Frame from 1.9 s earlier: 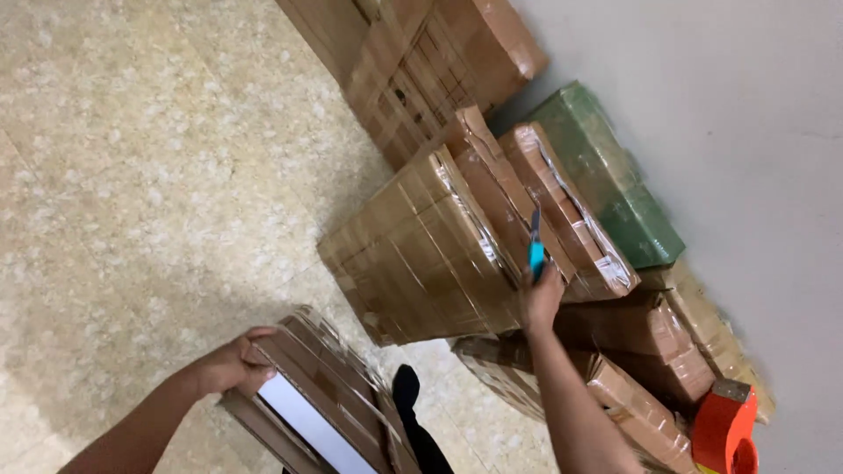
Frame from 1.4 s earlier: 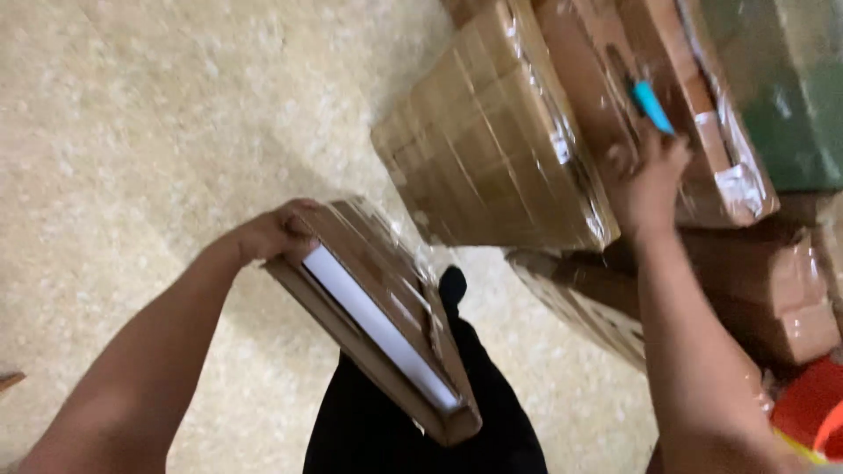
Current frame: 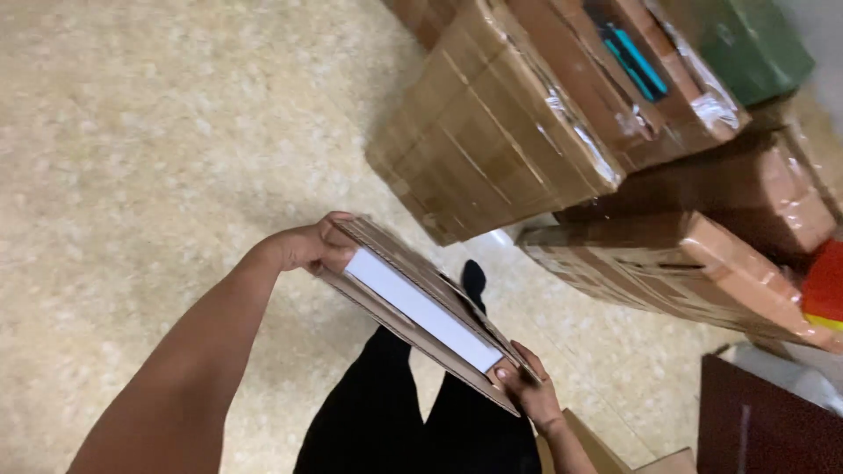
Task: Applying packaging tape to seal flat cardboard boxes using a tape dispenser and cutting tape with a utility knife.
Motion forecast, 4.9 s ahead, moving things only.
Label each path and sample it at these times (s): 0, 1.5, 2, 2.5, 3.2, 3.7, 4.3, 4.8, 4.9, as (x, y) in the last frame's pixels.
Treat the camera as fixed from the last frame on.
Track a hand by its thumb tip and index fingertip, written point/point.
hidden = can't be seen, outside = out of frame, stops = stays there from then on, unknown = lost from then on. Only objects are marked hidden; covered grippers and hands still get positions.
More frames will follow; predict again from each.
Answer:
flat cardboard box with white contents: (424, 309) (386, 414) (399, 403) (415, 403) (403, 425) (423, 430) (431, 424) (435, 406) (434, 408)
right hand: (499, 371)/(512, 342) (423, 316)/(425, 295) (432, 332)/(443, 303) (445, 324)/(454, 291) (453, 388)/(457, 359) (473, 374)/(475, 346) (454, 360)/(479, 342) outside/(442, 444) outside/(430, 467)

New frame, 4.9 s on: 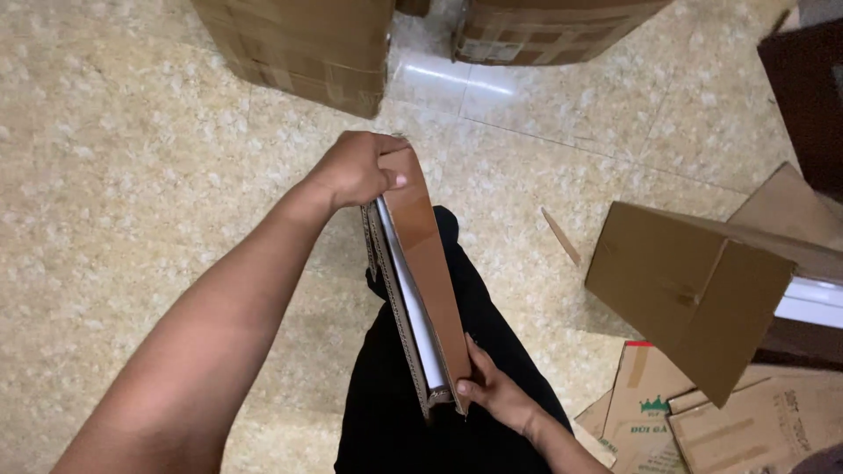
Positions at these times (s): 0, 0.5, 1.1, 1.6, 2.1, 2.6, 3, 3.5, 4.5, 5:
flat cardboard box with white contents: (419, 276) (417, 278) (424, 279) (424, 281) (422, 283) (424, 283) (421, 281) (431, 310) (397, 260) (395, 236)
left hand: (402, 179)/(402, 143) (410, 164)/(407, 150) (451, 204)/(416, 165) (452, 202)/(413, 165) (446, 203)/(407, 166) (447, 213)/(408, 175) (454, 220)/(413, 180) (385, 228)/(365, 200) (351, 185)/(386, 158) (380, 182)/(399, 151)
right hand: (452, 382)/(464, 330) (440, 369)/(471, 335) (456, 399)/(476, 341) (482, 396)/(473, 354) (472, 407)/(476, 355) (456, 396)/(475, 344) (463, 379)/(470, 355) (401, 212)/(415, 170) (395, 215)/(423, 180) (403, 211)/(430, 176)

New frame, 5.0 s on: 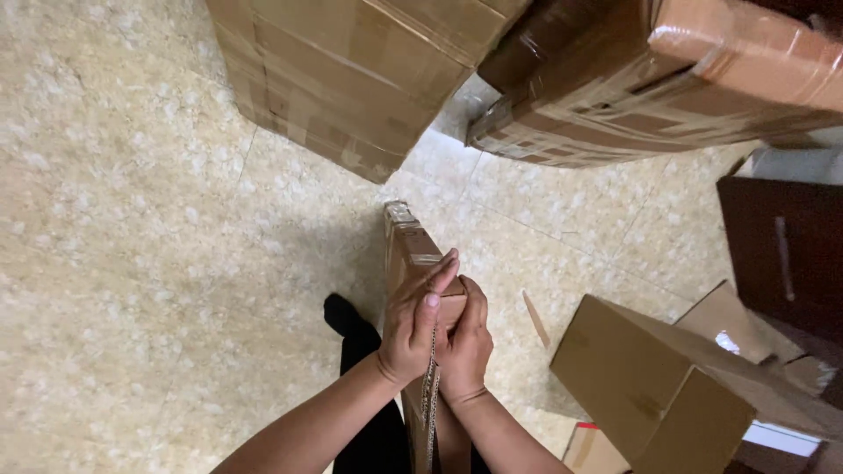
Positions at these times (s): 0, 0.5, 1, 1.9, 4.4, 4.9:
flat cardboard box with white contents: (427, 342) (442, 381) (432, 365) (449, 337) hidden hidden
left hand: (431, 293)/(453, 261) (408, 275)/(438, 250) (433, 319)/(463, 280) (497, 294)/(481, 296) unknown
right hand: (433, 308)/(467, 276) (435, 338)/(469, 283) (426, 344)/(445, 312) (445, 377)/(478, 315) unknown

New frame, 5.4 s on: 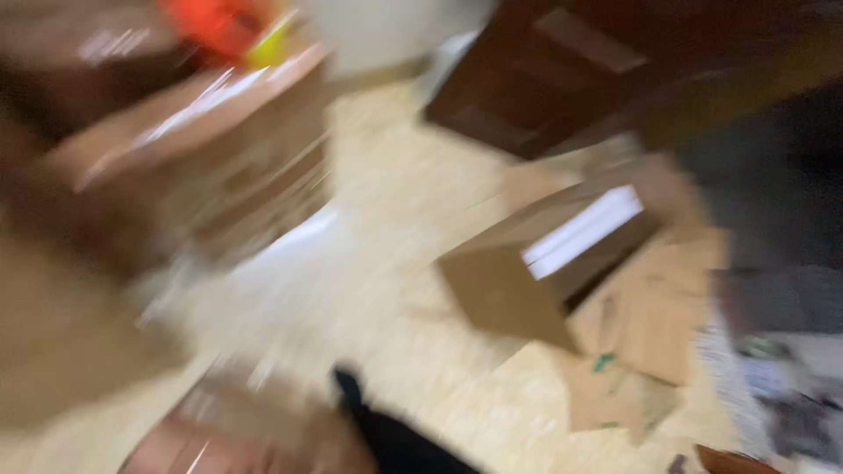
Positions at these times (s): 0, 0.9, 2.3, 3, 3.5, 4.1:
flat cardboard box with white contents: hidden (292, 406) (293, 403) (303, 391) (306, 401) (318, 402)
right hand: (402, 443)/(409, 401) outside/(415, 438) outside/(393, 431) (389, 465)/(387, 425) outside/(399, 425) outside/(425, 453)

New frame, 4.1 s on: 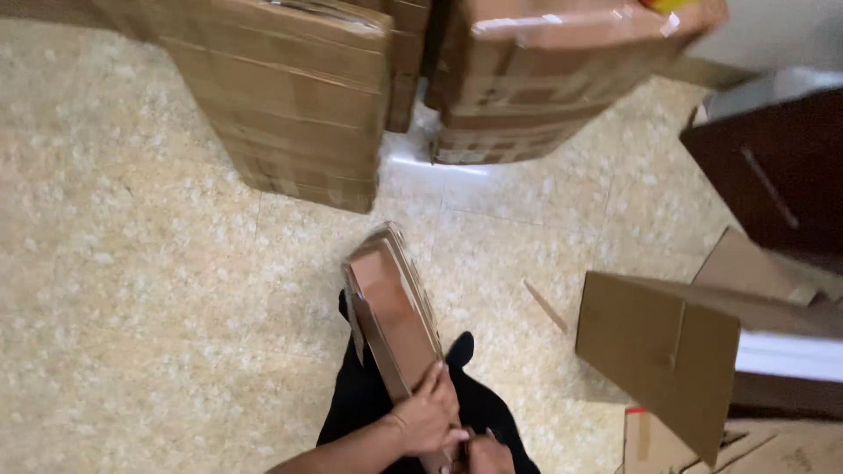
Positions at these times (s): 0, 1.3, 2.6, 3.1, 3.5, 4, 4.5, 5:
flat cardboard box with white contents: (398, 336) (387, 307) (401, 295) (407, 294) (401, 306) (398, 303) (404, 296) (355, 307)
right hand: (453, 463)/(462, 433) (393, 327)/(409, 273) (418, 380)/(444, 307) (429, 363)/(437, 336) (424, 387)/(435, 348) (429, 391)/(442, 337) (460, 404)/(461, 368) (561, 207)/(559, 168)

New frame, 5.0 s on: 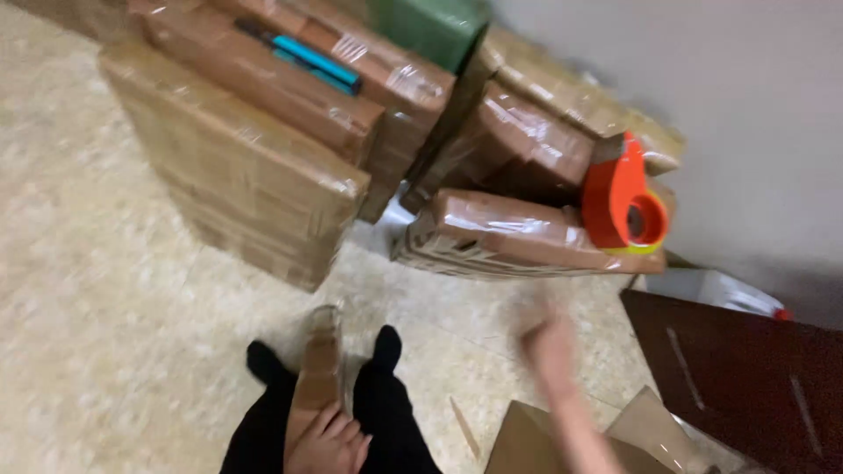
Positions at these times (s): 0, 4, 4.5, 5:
flat cardboard box with white contents: (319, 392) (353, 375) (355, 370) (388, 370)
orange tape dispenser: (622, 198) hidden (491, 337) (482, 322)
left hand: (366, 447)/(359, 442) (402, 368)/(385, 388) (378, 391)/(366, 402) (414, 401)/(404, 403)

